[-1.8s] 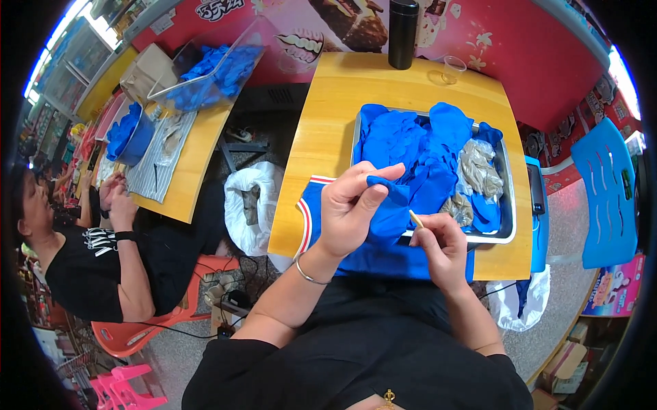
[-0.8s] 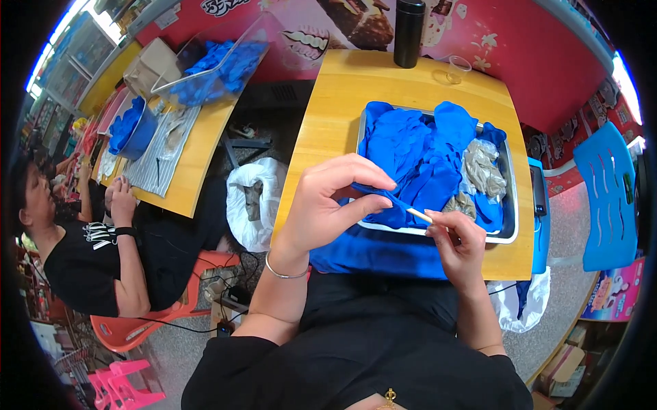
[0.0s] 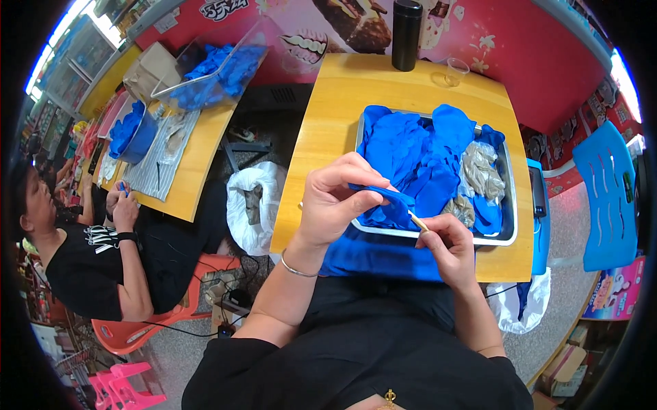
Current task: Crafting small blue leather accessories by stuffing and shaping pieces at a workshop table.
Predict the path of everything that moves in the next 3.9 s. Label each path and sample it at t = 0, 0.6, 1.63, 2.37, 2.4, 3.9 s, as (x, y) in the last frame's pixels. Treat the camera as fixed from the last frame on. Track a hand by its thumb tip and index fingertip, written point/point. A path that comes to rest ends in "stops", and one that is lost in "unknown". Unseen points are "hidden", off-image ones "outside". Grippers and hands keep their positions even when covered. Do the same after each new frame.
small blue leather piece: (391, 203) (395, 215) (399, 226) (397, 222) (398, 222) (402, 218)
wooden stick: (419, 222) (418, 229) (418, 236) (420, 227) (421, 227) (423, 222)
left hand: (385, 197)/(388, 182) (390, 206)/(392, 187) (400, 229)/(405, 205) (398, 212)/(408, 193) (398, 213)/(409, 194) (396, 193)/(411, 180)
right hand: (428, 230)/(421, 223) (428, 234)/(421, 226) (427, 242)/(420, 237) (428, 230)/(423, 222) stops

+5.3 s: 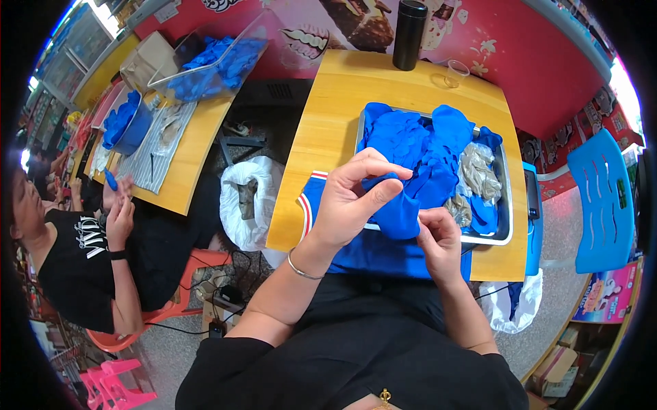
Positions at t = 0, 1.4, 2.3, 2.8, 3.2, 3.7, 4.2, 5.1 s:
small blue leather piece: (398, 212) (400, 203) (407, 213) (409, 219) (391, 198) (413, 206) (419, 233) (414, 242)
wooden stick: (420, 220) (422, 219) hidden hidden (421, 219) (454, 165) (467, 187) (467, 187)
left hand: (403, 185)/(406, 175) (401, 184)/(391, 172) (419, 197)/(423, 192) (424, 205)/(424, 205) (402, 174)/(400, 177) (419, 186)/(419, 171) (433, 208)/(426, 210) (415, 213)/(395, 220)
right hand: (418, 224)/(416, 215) (424, 222)/(422, 213) (419, 227)/(416, 219) (419, 234)/(415, 232) (423, 225)/(419, 222) (469, 188)/(470, 162) (437, 239)/(434, 238) (433, 262)/(438, 267)

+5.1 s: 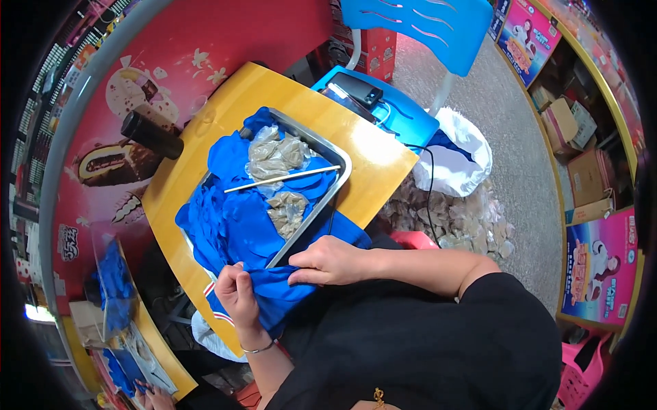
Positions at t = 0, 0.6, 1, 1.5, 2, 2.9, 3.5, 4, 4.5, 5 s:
small blue leather piece: (271, 282) (262, 276) (249, 276) (252, 286) (243, 285) (244, 284) (245, 286) (249, 279) (241, 273) (242, 261)
left hand: (248, 266)/(248, 282) (251, 268)/(250, 278) (256, 269)/(244, 268) (232, 279)/(237, 281) (216, 277)/(223, 279) (216, 275)/(220, 278) (224, 274)/(222, 274) (233, 270)/(235, 269) (217, 267)/(223, 268) (218, 262)/(221, 261)
right hand: (296, 280)/(315, 269) (279, 269)/(280, 261) (267, 272)/(272, 258) (269, 271)/(277, 261) (252, 267)/(259, 254) (252, 267)/(259, 255) (248, 268)/(252, 256) (250, 263)/(262, 255) (250, 248)/(251, 240) (257, 225)/(246, 216)

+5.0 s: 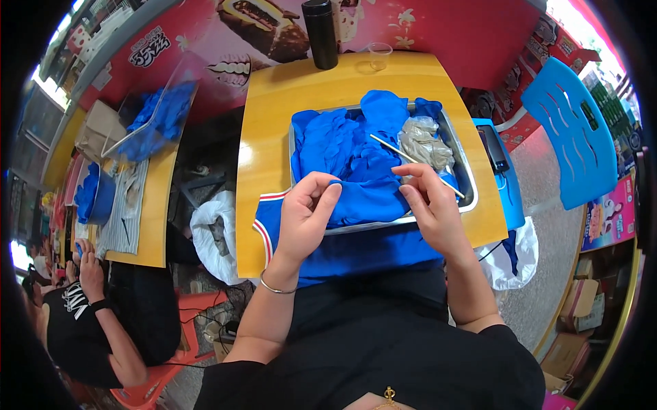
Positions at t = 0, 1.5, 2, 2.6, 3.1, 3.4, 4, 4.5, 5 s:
small blue leather piece: (364, 202) (332, 181) (344, 190) (377, 206) (394, 222) (387, 210) (381, 212) (358, 186) (338, 171)
small plastic bag of brown stuffing: (410, 188) (410, 188) (402, 199) (411, 193) (417, 213) (410, 221) (381, 184) (397, 211) (400, 175)
left hand: (339, 184)/(341, 186) (323, 171)/(336, 171) (343, 182)/(337, 155) (370, 194)/(382, 179) (385, 206)/(400, 199) (383, 198)/(395, 187) (377, 195)/(392, 193) (351, 172)/(362, 166) (338, 166)/(339, 156)
right hand: (406, 186)/(402, 170) (424, 182)/(421, 176) (410, 188)/(411, 177) (419, 166)/(420, 164) (423, 168)/(419, 167) (411, 185)/(405, 170) (384, 223)/(373, 173) (379, 215)/(367, 193) (385, 181)/(383, 175)

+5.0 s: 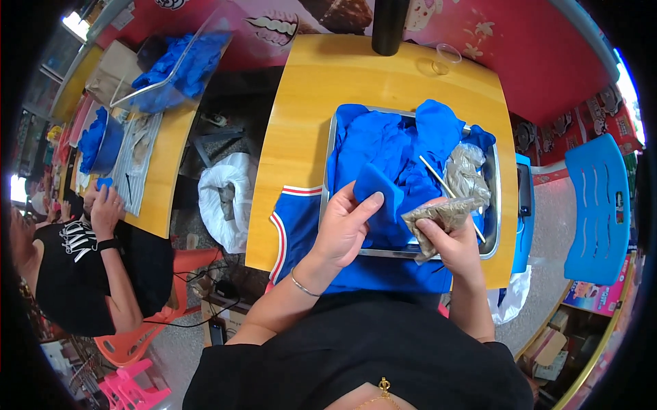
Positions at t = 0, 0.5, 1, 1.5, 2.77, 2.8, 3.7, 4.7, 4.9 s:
small blue leather piece: (379, 197) (384, 212) (382, 217) (385, 219) (403, 207) (400, 205) (395, 224) (402, 213) (405, 204)
small plastic bag of brown stuffing: (439, 218) (430, 222) (433, 230) (435, 230) (439, 233) (440, 233) (437, 235) (431, 235) (443, 233)
left hand: (380, 191)/(384, 179) (390, 209)/(391, 197) (391, 213)/(390, 201) (403, 223)/(389, 197) (403, 218)/(401, 214) (402, 219)/(400, 215) (402, 232)/(397, 233) (405, 219)/(402, 217) (414, 215)/(412, 214)
right hand: (423, 221)/(423, 212) (412, 221)/(414, 210) (413, 230)/(412, 217) (413, 226)/(418, 219) (415, 233)/(425, 225) (415, 235)/(424, 226) (418, 228)/(428, 223) (422, 224)/(426, 217) (429, 219)/(436, 215)

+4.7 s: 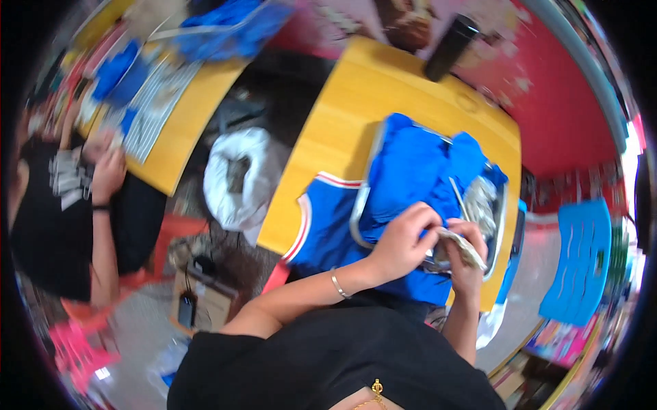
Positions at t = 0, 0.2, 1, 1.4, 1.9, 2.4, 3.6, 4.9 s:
small blue leather piece: (436, 222) (441, 215) (456, 214) (452, 223) (457, 230) (454, 223) (452, 223) (461, 227)
left hand: (440, 228)/(438, 226) (447, 227)/(445, 226) (456, 234)/(452, 233) (453, 245)/(450, 243) (457, 245)/(455, 248) (448, 228)/(449, 231) (448, 234)/(448, 232) (460, 241)/(456, 241)
right hand: (449, 237)/(454, 231) (456, 234)/(462, 231) (461, 237)/(471, 233) (457, 240)/(471, 231) (465, 245)/(471, 233) (462, 244)/(464, 237) (462, 248)/(464, 234) (468, 250)/(476, 236)

